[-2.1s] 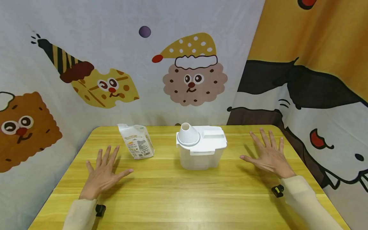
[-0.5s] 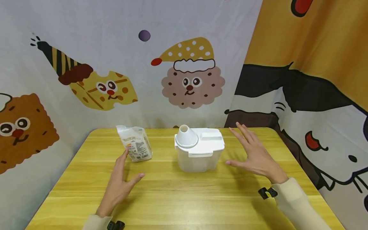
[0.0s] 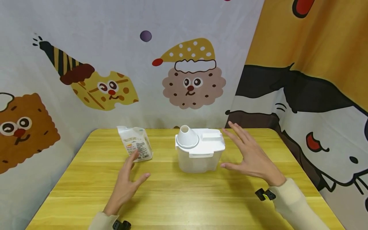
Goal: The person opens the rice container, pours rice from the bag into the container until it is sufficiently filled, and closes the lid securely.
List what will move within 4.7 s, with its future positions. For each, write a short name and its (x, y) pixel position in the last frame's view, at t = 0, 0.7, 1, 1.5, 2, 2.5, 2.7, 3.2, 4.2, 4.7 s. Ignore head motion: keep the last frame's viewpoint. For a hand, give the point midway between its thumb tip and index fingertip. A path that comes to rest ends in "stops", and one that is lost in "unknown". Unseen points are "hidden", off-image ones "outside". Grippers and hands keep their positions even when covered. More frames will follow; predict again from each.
left hand: (143, 162) (161, 157) (166, 156) (172, 152) (179, 152) (185, 152) stops
right hand: (224, 149) (213, 153) (210, 154) (204, 157) (200, 158) (199, 156) (200, 156) (202, 154) (199, 154) (199, 153)

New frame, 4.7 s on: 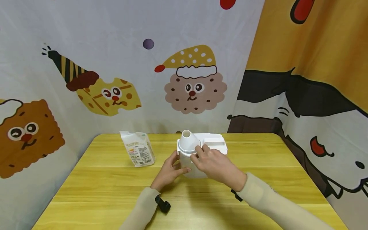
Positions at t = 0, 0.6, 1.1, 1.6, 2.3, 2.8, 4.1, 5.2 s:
right hand: (200, 157) (200, 157) (200, 158) (202, 161) (205, 163) (210, 157) (215, 151) (212, 153)

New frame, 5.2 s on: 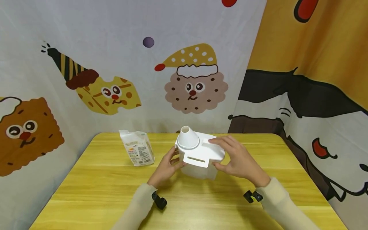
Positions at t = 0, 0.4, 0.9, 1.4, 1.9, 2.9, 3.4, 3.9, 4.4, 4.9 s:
right hand: (212, 154) (211, 155) (212, 155) (214, 157) (211, 157) (208, 160) (208, 159) (205, 159) (203, 159) (206, 160)

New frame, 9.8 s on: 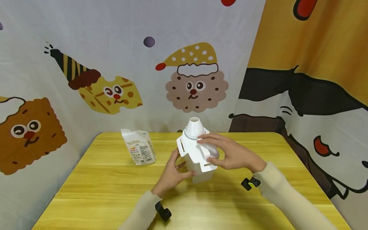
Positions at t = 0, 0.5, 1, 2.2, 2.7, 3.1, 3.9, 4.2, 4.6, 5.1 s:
right hand: (203, 152) (204, 154) (203, 154) (206, 160) (201, 161) (203, 161) (204, 161) (200, 159) (198, 158) (204, 161)

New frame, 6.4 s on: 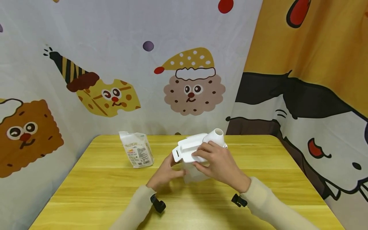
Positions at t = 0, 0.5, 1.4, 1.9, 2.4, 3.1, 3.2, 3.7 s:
right hand: (194, 161) (198, 164) (201, 161) (202, 159) (199, 161) (200, 163) (202, 163) (203, 165)

